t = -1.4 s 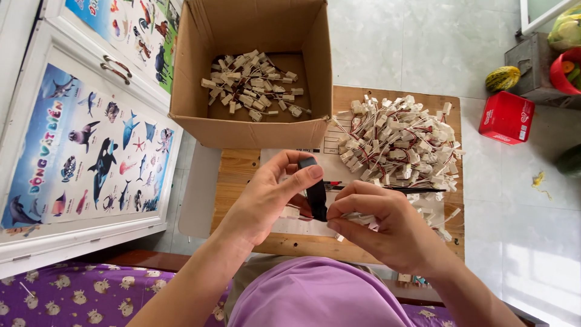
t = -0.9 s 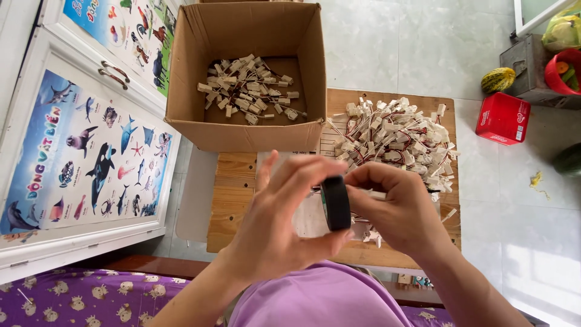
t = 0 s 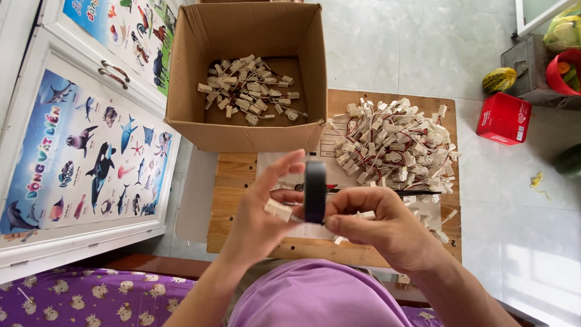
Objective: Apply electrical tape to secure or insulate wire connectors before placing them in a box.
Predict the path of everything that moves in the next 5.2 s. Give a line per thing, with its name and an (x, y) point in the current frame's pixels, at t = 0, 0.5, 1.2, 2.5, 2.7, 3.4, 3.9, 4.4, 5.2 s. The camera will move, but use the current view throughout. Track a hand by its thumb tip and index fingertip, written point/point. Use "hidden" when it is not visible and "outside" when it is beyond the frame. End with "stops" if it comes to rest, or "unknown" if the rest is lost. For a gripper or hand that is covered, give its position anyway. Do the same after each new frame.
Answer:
black electrical tape roll: (315, 192) (313, 185) (318, 181) (293, 220) (301, 166) (282, 131) (217, 105) (248, 178) (312, 225)
short wire with white connectors: (324, 220) (323, 197) (326, 197) (332, 200) (325, 205) (312, 157) hidden hidden hidden
left hand: (316, 211)/(301, 156) (316, 212)/(255, 151) (320, 205)/(273, 152) (298, 204)/(303, 202) (311, 181)/(303, 160) (310, 146)/(290, 122) (240, 102)/(217, 87) (254, 189)/(251, 165) (312, 223)/(278, 175)
right hand: (335, 220)/(329, 219) (338, 197)/(332, 198) (341, 196)/(335, 198) (339, 185)/(334, 182) (329, 198)/(317, 201) (343, 179)/(328, 159) (368, 216)/(369, 203) (322, 185)/(316, 177) (330, 197)/(326, 193)

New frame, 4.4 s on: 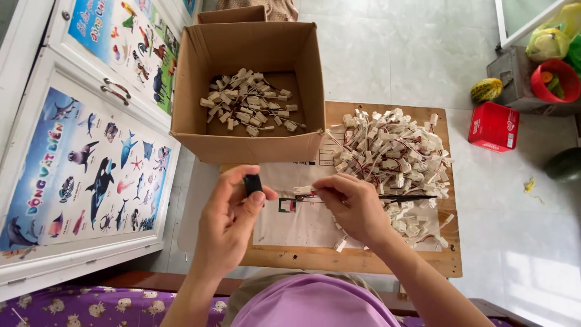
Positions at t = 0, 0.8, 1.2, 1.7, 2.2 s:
black electrical tape roll: (252, 186) (315, 231) (325, 215) stops
left hand: (258, 197)/(256, 174) (315, 229)/(280, 183) (326, 207)/(285, 171) (324, 195)/(284, 164) (303, 207)/(277, 178)
right hand: (323, 192)/(317, 184) (331, 204)/(327, 200) (334, 203)/(333, 200) (331, 207)/(332, 200) (333, 201)/(335, 195)

